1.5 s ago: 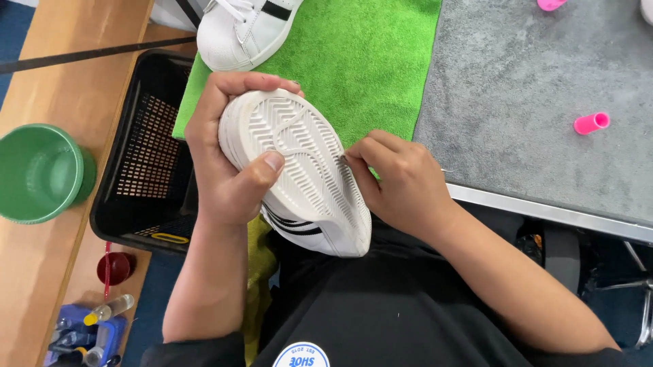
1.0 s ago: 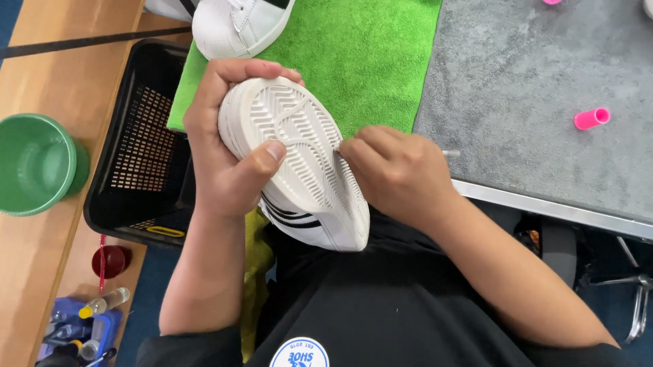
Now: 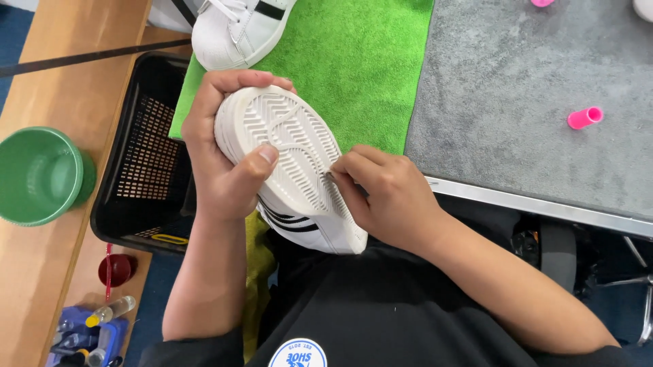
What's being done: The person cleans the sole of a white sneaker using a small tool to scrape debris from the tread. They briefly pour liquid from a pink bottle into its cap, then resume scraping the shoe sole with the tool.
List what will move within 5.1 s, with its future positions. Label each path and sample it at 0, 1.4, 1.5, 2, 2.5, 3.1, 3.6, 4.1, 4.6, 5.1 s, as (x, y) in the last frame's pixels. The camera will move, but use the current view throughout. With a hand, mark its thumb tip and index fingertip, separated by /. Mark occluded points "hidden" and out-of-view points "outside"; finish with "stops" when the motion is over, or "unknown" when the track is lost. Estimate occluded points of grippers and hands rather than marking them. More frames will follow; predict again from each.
white sneaker with black stripes: (291, 168) (283, 178) (284, 178) (287, 173) (274, 193) (249, 238) (243, 260) (252, 260) (257, 241) (253, 241)
white cotton swab tool: (330, 173) (360, 166) (356, 165) (320, 148) (404, 173) (440, 191) (459, 200) (454, 220) (539, 348) (486, 315)
left hand: (271, 147)/(267, 86) (213, 176)/(209, 111) (215, 176)/(209, 110) (246, 163)/(241, 100) (202, 170)/(212, 105) (134, 209)/(178, 142) (123, 210)/(210, 152) (149, 200)/(237, 148) (175, 201)/(228, 141) (169, 204)/(216, 140)
right hand: (336, 172)/(339, 178) (361, 172)/(365, 168) (359, 174)/(359, 165) (342, 141)/(330, 152) (388, 158)/(382, 136) (468, 197)/(455, 188) (462, 203)/(447, 185) (458, 212)/(443, 210) (480, 357)/(453, 330) (427, 354)/(425, 332)

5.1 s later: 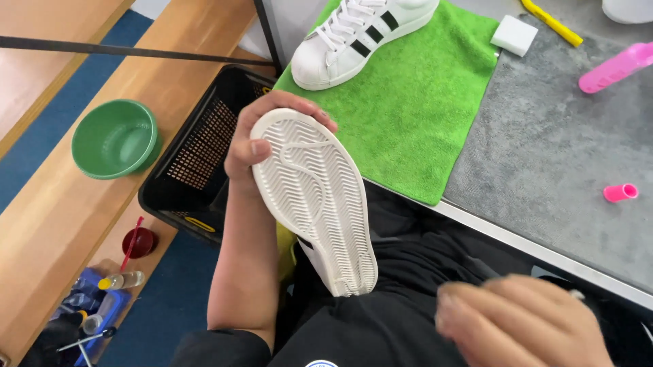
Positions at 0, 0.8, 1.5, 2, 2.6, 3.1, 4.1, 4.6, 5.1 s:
white sneaker with black stripes: (316, 199) (350, 199) (359, 207) (345, 207) (330, 206) (343, 204) stops
white cotton swab tool: (510, 301) (384, 191) (377, 192) (396, 185) (381, 206) (377, 200) (376, 197) stops
left hand: (269, 147)/(311, 113) (329, 165)/(347, 122) (347, 170)/(358, 132) (312, 172)/(333, 131) (285, 169)/(310, 126) (321, 172)/(336, 132) (331, 165)/(342, 130) stops
right hand: (450, 325)/(448, 312) (394, 195)/(390, 191) (402, 193)/(394, 204) (401, 187)/(400, 186) (386, 209)/(382, 207) (396, 199)/(392, 216) (383, 201)/(384, 209) stops

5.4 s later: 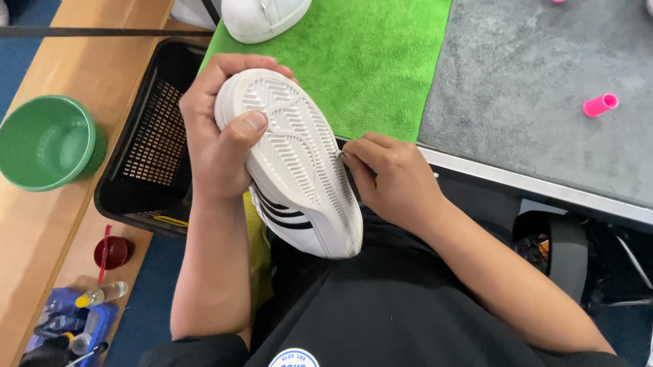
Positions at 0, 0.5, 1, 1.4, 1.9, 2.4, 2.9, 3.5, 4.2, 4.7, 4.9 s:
white cotton swab tool: (340, 154) (334, 157) (321, 175) (328, 172) (367, 146) (340, 161) (346, 160) (340, 153) (333, 158) (322, 176) (328, 175)
right hand: (348, 156)/(348, 160) (343, 155)/(344, 162) (332, 174)/(332, 177) (338, 171)/(342, 177) (375, 145)/(374, 145) (346, 158)/(349, 164) (354, 159)/(356, 165) (350, 152)/(356, 163) (344, 158)/(346, 164) (336, 172)/(330, 174) (338, 173)/(334, 173)

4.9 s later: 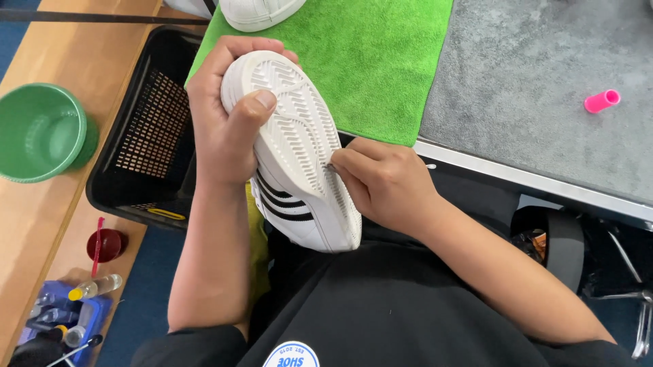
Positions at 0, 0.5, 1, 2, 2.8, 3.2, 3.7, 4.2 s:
white sneaker with black stripes: (294, 150) (290, 148) (289, 146) (291, 148) (284, 161) (288, 156) (284, 152) (292, 152)
white cotton swab tool: (330, 165) (321, 180) (323, 183) (324, 164) (389, 151) (320, 158) (309, 163) (372, 139)
left hand: (270, 99)/(279, 54) (268, 97)/(280, 55) (264, 98)/(279, 53) (264, 108)/(274, 58) (205, 114)/(235, 61) (229, 106)/(252, 59) (242, 103)/(262, 58) (236, 107)/(262, 61)
right hand: (340, 163)/(336, 163) (339, 170)/(332, 177) (331, 180)/(327, 184) (337, 160)/(330, 163) (385, 150)/(383, 144) (330, 175)/(319, 160) (326, 163)/(329, 176) (381, 140)/(377, 140)

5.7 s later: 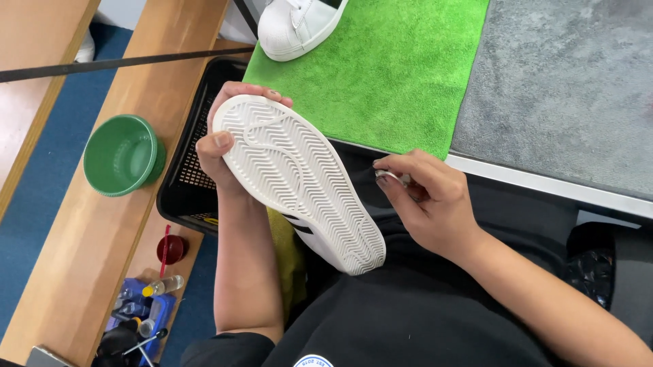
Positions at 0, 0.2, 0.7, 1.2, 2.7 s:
white sneaker with black stripes: (300, 183) (296, 182) (297, 182) (291, 179) (284, 177)
white cotton swab tool: (388, 175) (388, 174) (367, 178) (340, 177) (347, 175)
left hand: (228, 143)/(258, 95) (224, 145)/(254, 98) (226, 150)/(256, 101) (237, 148)/(267, 97) (253, 137)/(271, 93)
right hand: (387, 173)/(377, 168) (385, 172)/(376, 170) (372, 174)/(366, 176) (350, 179)/(347, 180) (353, 177)/(356, 182)

